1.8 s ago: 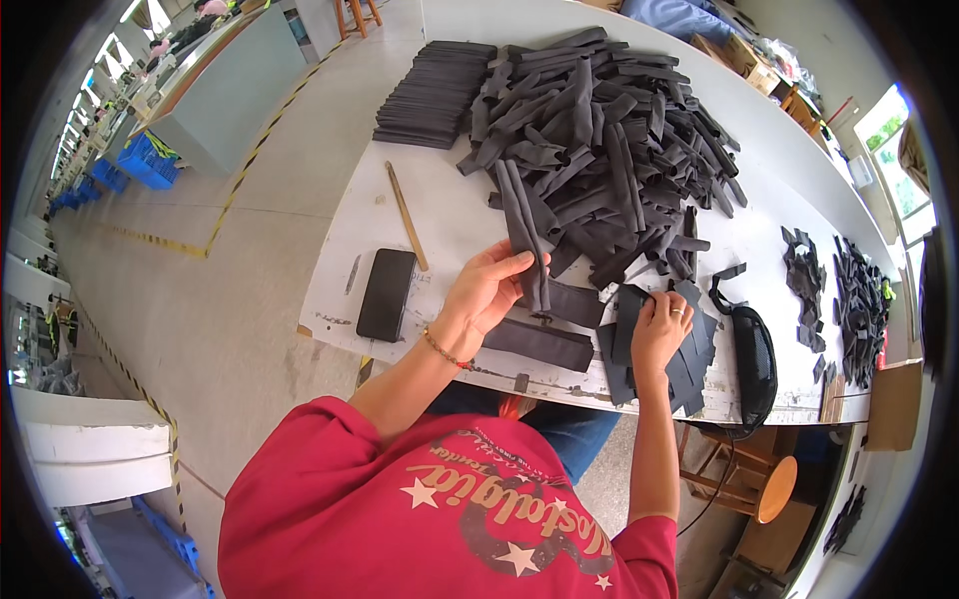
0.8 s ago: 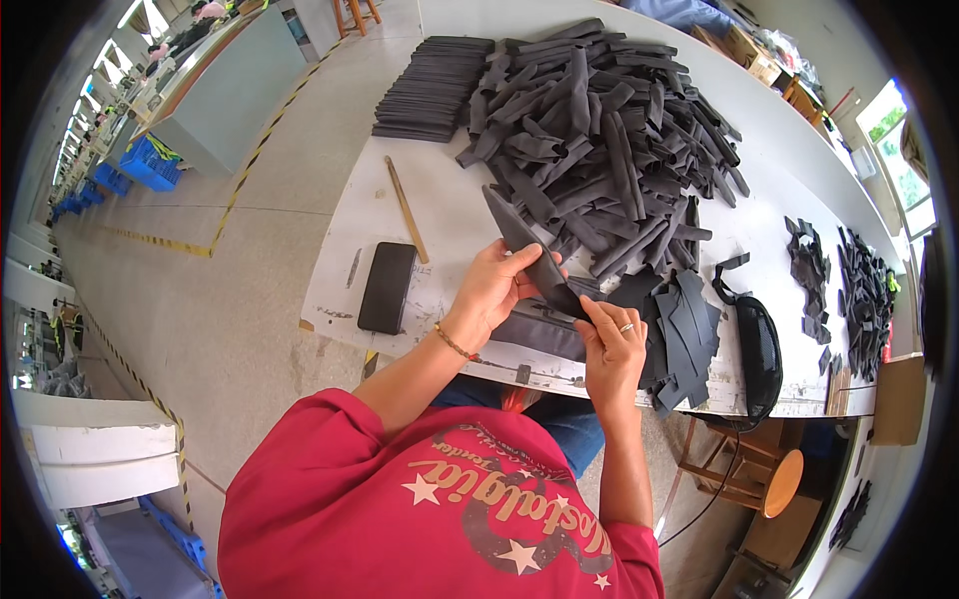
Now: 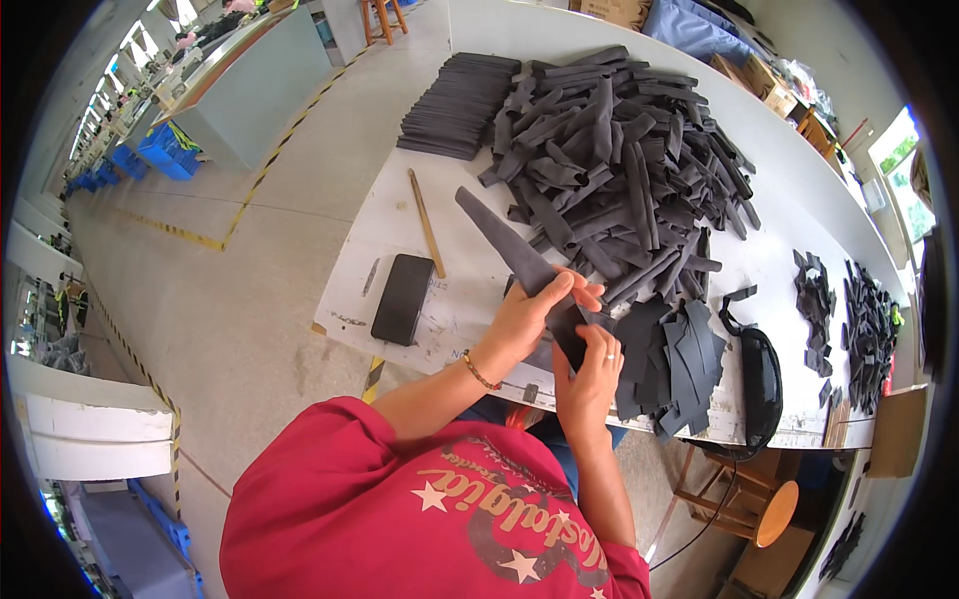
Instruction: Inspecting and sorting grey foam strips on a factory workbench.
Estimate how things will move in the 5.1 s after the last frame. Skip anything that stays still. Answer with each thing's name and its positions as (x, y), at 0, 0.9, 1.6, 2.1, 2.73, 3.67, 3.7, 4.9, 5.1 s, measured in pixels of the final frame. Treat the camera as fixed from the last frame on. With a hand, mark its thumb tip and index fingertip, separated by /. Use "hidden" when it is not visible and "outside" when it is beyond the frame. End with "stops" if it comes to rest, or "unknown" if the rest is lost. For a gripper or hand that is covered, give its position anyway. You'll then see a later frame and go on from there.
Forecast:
grey fabric sleeve strip: (512, 249) (511, 267) (518, 272) (521, 275) (547, 305) (582, 316) stops
left hand: (572, 281)/(584, 286) (552, 261)/(574, 265) (559, 287)/(583, 289) (544, 270)/(574, 271) (503, 262)/(521, 257) (520, 265)/(510, 263) (517, 243)/(509, 248) (559, 278)/(570, 269) (561, 280)/(574, 272)
right hand: (561, 349)/(583, 328) (573, 351)/(585, 342) (574, 346)/(581, 345) (568, 332)/(577, 335) (593, 330)/(596, 334) (622, 363)/(631, 359) (635, 360)/(642, 358) (622, 315)/(618, 316) (618, 315)/(613, 313)

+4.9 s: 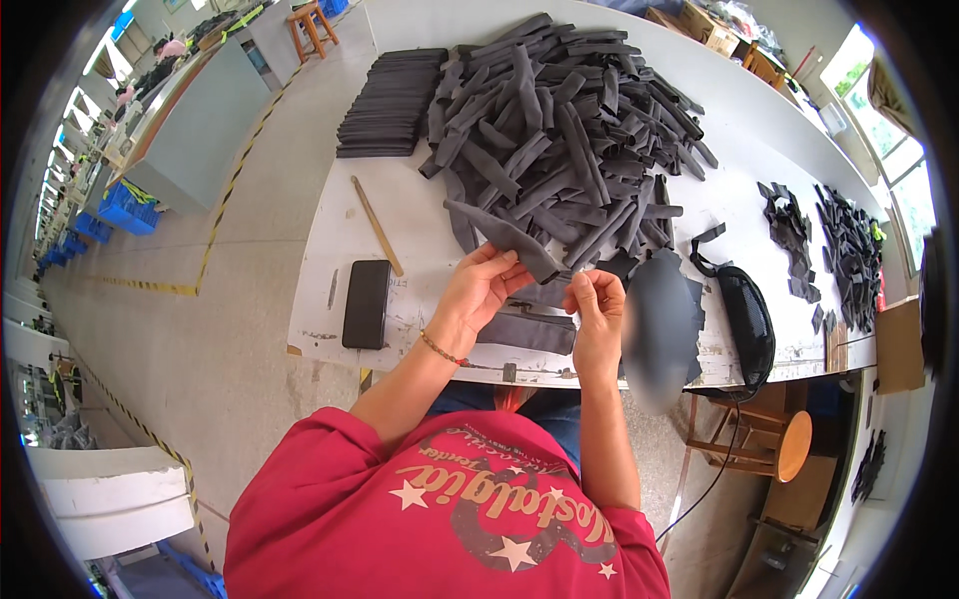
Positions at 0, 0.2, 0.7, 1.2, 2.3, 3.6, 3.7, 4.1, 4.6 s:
grey fabric sleeve strip: (506, 240) (511, 242) (484, 252) (491, 244) (499, 252) (457, 236) (464, 239) (467, 248) (483, 253)
dark flat insert strip: hidden hidden hidden (672, 274) (553, 288) (534, 309) (537, 319) (536, 318) hidden
left hand: (511, 252)/(521, 241) (514, 254)/(525, 243) (504, 259)/(514, 245) (500, 246)/(511, 250) (510, 255)/(519, 244) (521, 259)/(541, 273) (526, 263)/(547, 279) (530, 272)/(545, 280) (500, 233)/(512, 237)
right hand: (580, 276)/(578, 278) (576, 277)/(572, 276) (641, 279)/(642, 277) (686, 281)/(686, 269) (579, 309)/(574, 285) (531, 327)/(544, 309) (524, 323)/(535, 304) (529, 325)/(539, 309) (541, 331)/(551, 322)

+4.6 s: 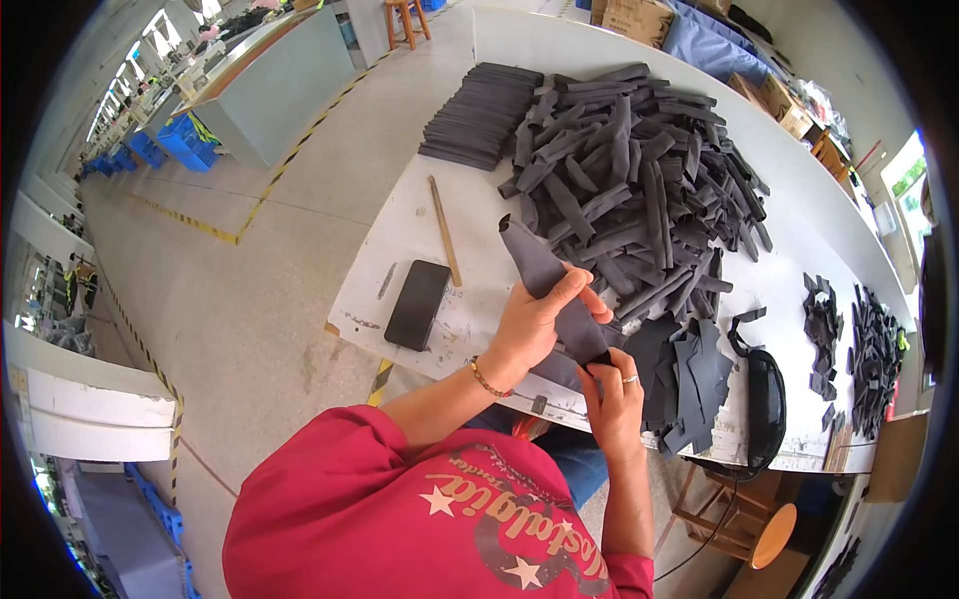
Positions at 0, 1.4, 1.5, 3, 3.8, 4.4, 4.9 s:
grey fabric sleeve strip: (551, 288) (544, 289) (546, 291) (543, 301) (535, 284) (551, 301) (577, 318)
left hand: (575, 274)/(584, 279) (559, 251)/(567, 274) (562, 255)/(570, 280) (557, 286)/(580, 295) (519, 247)/(557, 246) (541, 268)/(577, 270) (550, 284)/(550, 272)
right hand: (583, 373)/(596, 367) (576, 374)/(589, 373) (576, 373)/(589, 374) (573, 359)/(582, 358) (627, 344)/(635, 337) (583, 339)/(586, 344) (616, 340)/(620, 344)

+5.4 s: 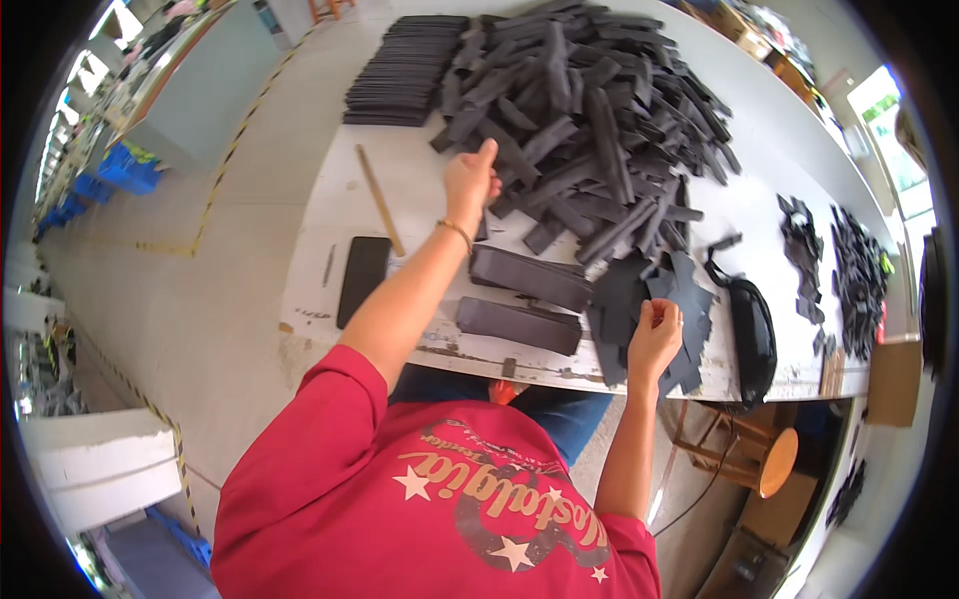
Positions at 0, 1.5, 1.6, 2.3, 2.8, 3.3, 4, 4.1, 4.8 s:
grey fabric sleeve strip: (506, 151) (499, 223) (498, 224) (519, 233) (521, 187) (512, 195) (458, 200) (464, 197) (490, 241)
dark flat insert strip: hidden (652, 286) (627, 296) (578, 288) (581, 296) (555, 305) (533, 285) (540, 285) hidden
left hand: (496, 145)/(493, 166) (513, 212)/(528, 214) (514, 211)/(528, 215) (534, 233)/(546, 226) (561, 250)/(569, 231) (565, 239)/(581, 246) (526, 235)/(542, 245) (528, 233)/(544, 244) (513, 230)/(532, 259)
right hand: (647, 304)/(654, 305) (652, 294)/(665, 279) (618, 310)/(638, 293) (586, 309)/(597, 283) (561, 298)/(597, 265) (561, 301)/(587, 279) (539, 315)/(553, 298) (543, 317)/(554, 304) (538, 320)/(546, 319)

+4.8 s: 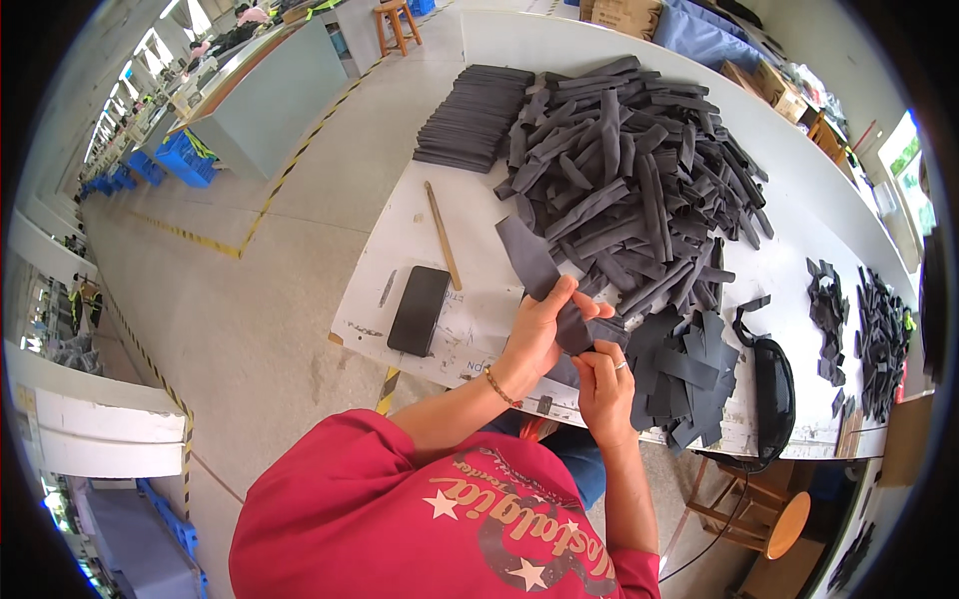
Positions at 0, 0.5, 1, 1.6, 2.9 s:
grey fabric sleeve strip: (545, 283) (541, 297) (546, 291) (559, 315) (572, 322)
left hand: (567, 275)/(580, 302) (564, 296)/(585, 324) (560, 281)/(586, 281) (528, 262)/(549, 256) (514, 243)/(503, 244)
right hand: (579, 359)/(587, 358) (575, 357)/(582, 356) (584, 342)/(589, 347) (611, 340)/(613, 346) (664, 376)/(676, 368)

